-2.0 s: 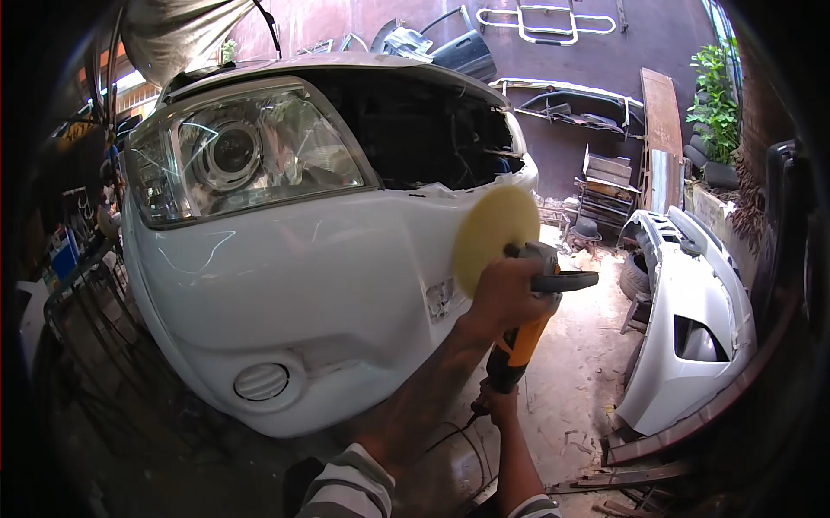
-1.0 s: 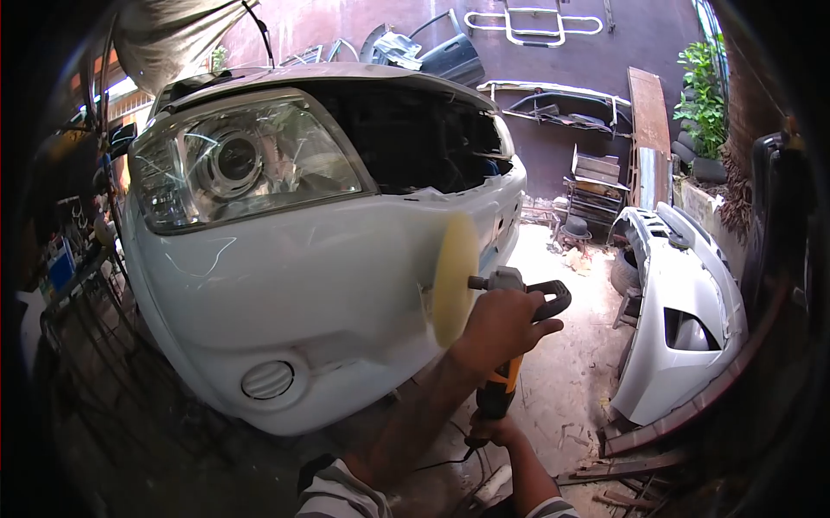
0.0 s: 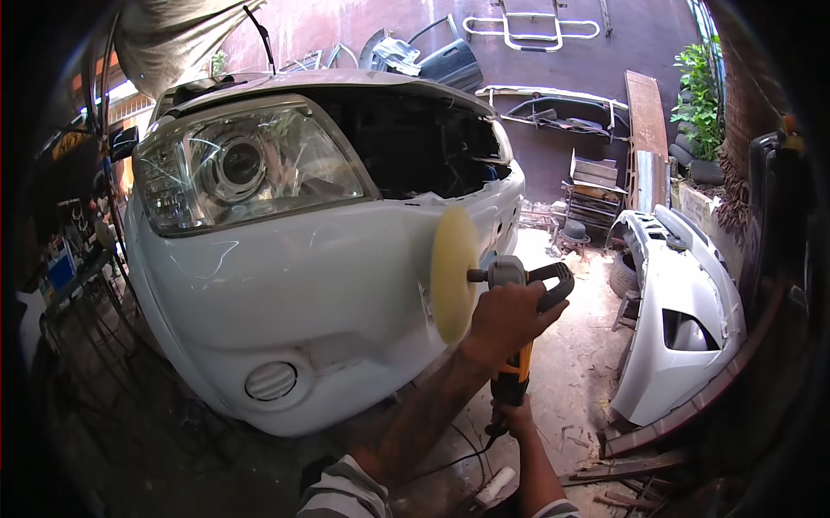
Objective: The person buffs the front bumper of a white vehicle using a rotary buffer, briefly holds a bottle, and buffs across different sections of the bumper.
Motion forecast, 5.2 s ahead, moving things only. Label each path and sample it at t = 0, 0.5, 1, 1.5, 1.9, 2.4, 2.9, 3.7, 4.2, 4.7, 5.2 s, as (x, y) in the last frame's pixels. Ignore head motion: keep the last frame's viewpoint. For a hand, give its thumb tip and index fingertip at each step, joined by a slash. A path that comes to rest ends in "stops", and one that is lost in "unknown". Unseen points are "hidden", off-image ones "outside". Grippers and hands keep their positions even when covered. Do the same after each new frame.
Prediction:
orange rotary buffer with yellow pad: (506, 304) (484, 308) (481, 329) (509, 319) (499, 332) (489, 333) (489, 319) (490, 307) (507, 299) (505, 319) (487, 336)
left hand: (561, 306)/(534, 305) (557, 320)/(524, 323) (546, 348)/(513, 350) (561, 318)/(537, 317) (546, 348)/(521, 348) (530, 363)/(500, 362) (539, 340)/(508, 341) (540, 330)/(508, 330) (558, 296)/(533, 297) (554, 319)/(532, 319) (534, 355)/(510, 355)
right hand: (493, 405)/(495, 401) (487, 407)/(488, 396) (490, 417)/(491, 402) (492, 414)/(489, 410) (493, 419)/(491, 405) (490, 416)/(498, 395) (489, 414)/(493, 401) (487, 412)/(491, 400) (494, 408)/(494, 402) (495, 418)/(493, 414) (487, 431)/(491, 417)

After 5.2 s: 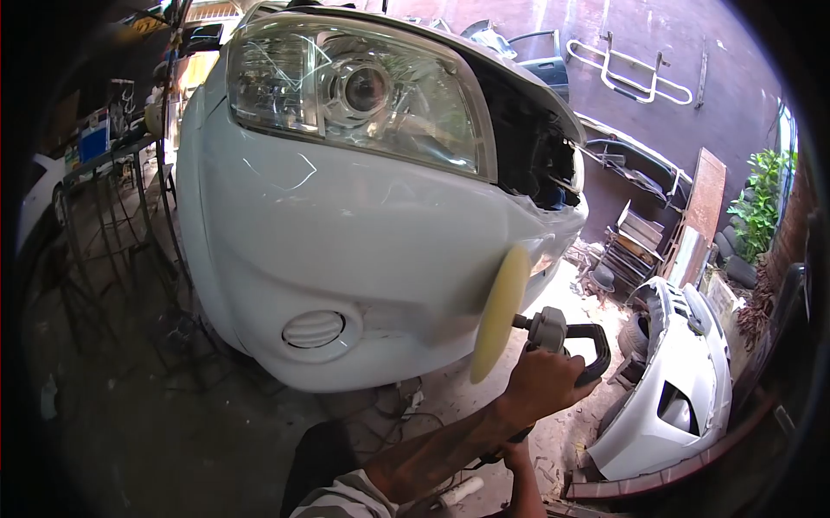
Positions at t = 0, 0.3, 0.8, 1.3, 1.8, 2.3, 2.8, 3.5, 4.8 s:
orange rotary buffer with yellow pad: (539, 350) (553, 327) (550, 322) (563, 323) (551, 333) (561, 332) (570, 321) (553, 335) (567, 316)
left hand: (593, 382)/(569, 375) (609, 356)/(582, 348) (608, 360)/(581, 349) (620, 336)/(600, 325) (609, 355)/(590, 346) (612, 334)/(594, 326) (616, 323)/(600, 312) (606, 351)/(589, 344) (624, 327)/(600, 317)
right hand: (497, 439)/(503, 426) (507, 426)/(512, 415) (503, 419)/(507, 412) (498, 402)/(498, 402) (492, 414)/(493, 408) (501, 400)/(501, 396) (509, 386)/(507, 384) (498, 413)/(498, 406) (508, 404)/(508, 401)

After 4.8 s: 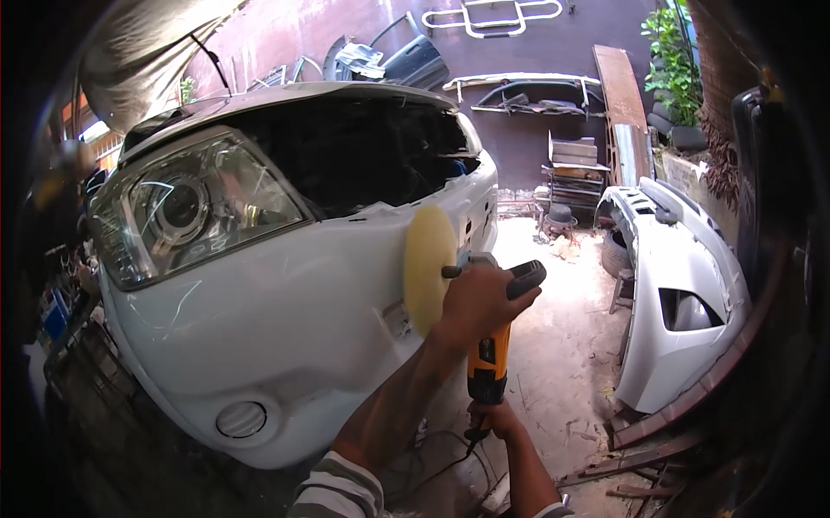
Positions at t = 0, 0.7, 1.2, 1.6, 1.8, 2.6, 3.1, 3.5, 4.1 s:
orange rotary buffer with yellow pad: (480, 300) (436, 325) (480, 298) (455, 271) (446, 268) (447, 336) (358, 413) (401, 393) (405, 397)
left hand: (536, 291)/(505, 291) (518, 347)/(473, 356) (490, 304)/(477, 300) (406, 307)/(395, 310) (397, 306)/(386, 307) (496, 387)/(458, 381) (421, 499)/(380, 494) (457, 464)/(422, 456) (478, 455)/(451, 448)
right hand: (473, 409)/(474, 405) (470, 426)/(470, 410) (474, 390)/(479, 394) (465, 370)/(477, 368) (456, 369)/(468, 369) (442, 428)/(446, 416) (420, 459)/(425, 447) (428, 460)/(430, 446) (429, 464)/(427, 448)

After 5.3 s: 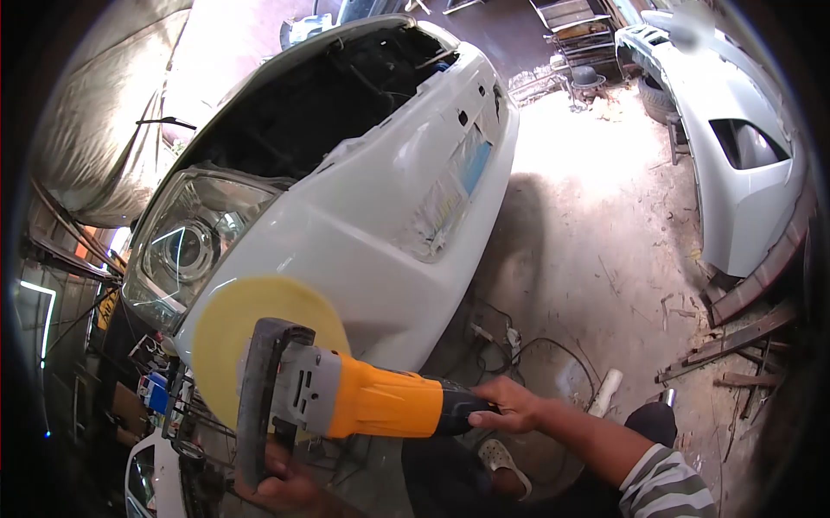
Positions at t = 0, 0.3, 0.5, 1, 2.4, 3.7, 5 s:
orange rotary buffer with yellow pad: (331, 388) (345, 372) (357, 363) (428, 245) (471, 221) (452, 214) (238, 440)
left hand: (255, 482)/(271, 463) (275, 472)/(284, 451) (293, 470)/(299, 438) (419, 296)/(388, 297) (442, 287)/(424, 288) (411, 268)/(397, 268) (169, 504)/(194, 490)
right hand: (472, 420)/(472, 409) (486, 407)/(472, 397) (493, 403)/(482, 398) (512, 358)/(519, 347) (509, 300)/(520, 295) (494, 307)/(508, 297) (390, 501)/(391, 467)

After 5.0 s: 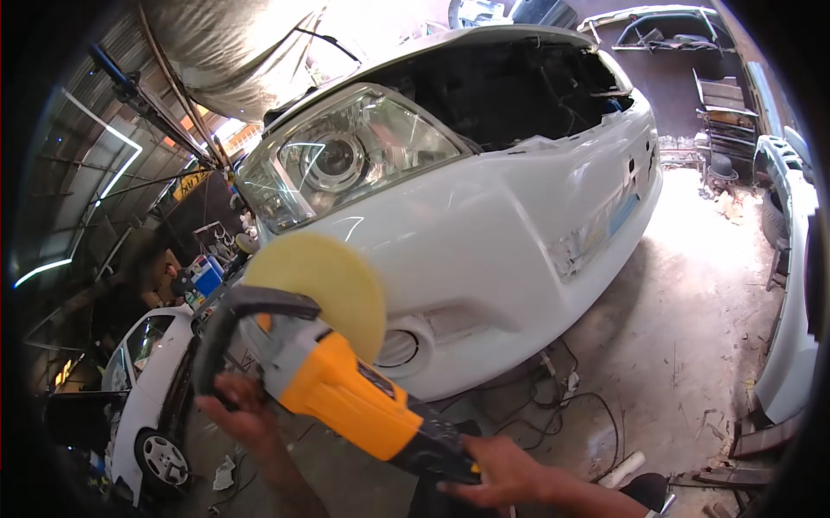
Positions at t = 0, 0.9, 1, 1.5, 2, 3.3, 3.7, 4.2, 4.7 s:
orange rotary buffer with yellow pad: (324, 369) (313, 369) (331, 361) (548, 361) (486, 362) (441, 368) (496, 341) (444, 340) (461, 377)
left hand: (196, 402)/(234, 397) (172, 381)/(213, 385) (181, 377)/(223, 381) (561, 408)/(530, 389) (450, 402)/(424, 408) (339, 436)/(345, 399) (471, 422)/(439, 382) (324, 415)/(358, 390) (407, 464)/(396, 420)
right hand: (448, 485)/(461, 454) (411, 498)/(427, 468) (423, 494)/(436, 467) (514, 472)/(513, 455) (490, 468)/(490, 448) (508, 448)/(517, 427) (536, 441)/(546, 420) (517, 440)/(522, 422) (518, 444)/(523, 431)

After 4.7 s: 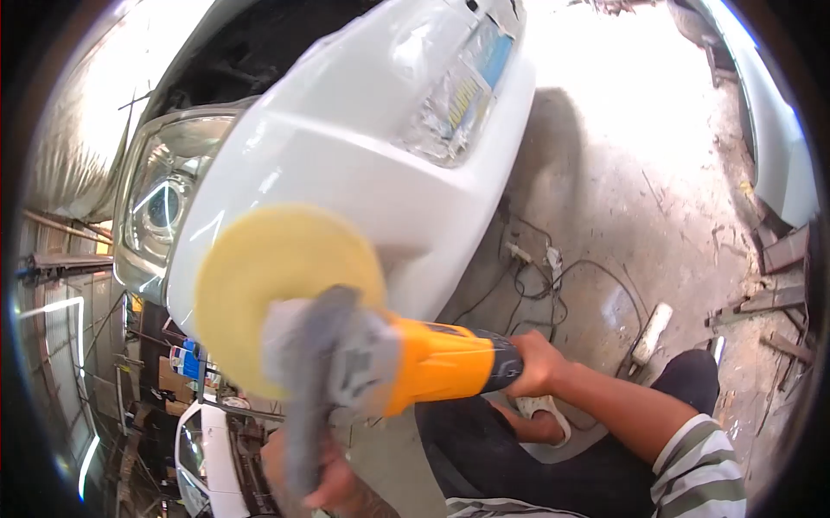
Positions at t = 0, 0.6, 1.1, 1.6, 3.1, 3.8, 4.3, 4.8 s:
orange rotary buffer with yellow pad: (363, 352) (332, 348) (325, 329) (456, 264) (478, 129) (534, 104) (500, 116) (511, 156)
left hand: (310, 497)/(305, 440) (286, 485)/(284, 440) (257, 480)/(262, 428) (458, 382)/(399, 373) (437, 56)/(402, 97) (512, 7)/(478, 53) (495, 41)/(467, 75) (509, 47)/(485, 86)
right hand: (497, 383)/(498, 362) (478, 400)/(483, 368) (490, 395)/(489, 373) (522, 380)/(524, 339) (550, 301)/(549, 275) (555, 287)/(567, 290) (557, 293)/(560, 279) (553, 301)/(555, 289)

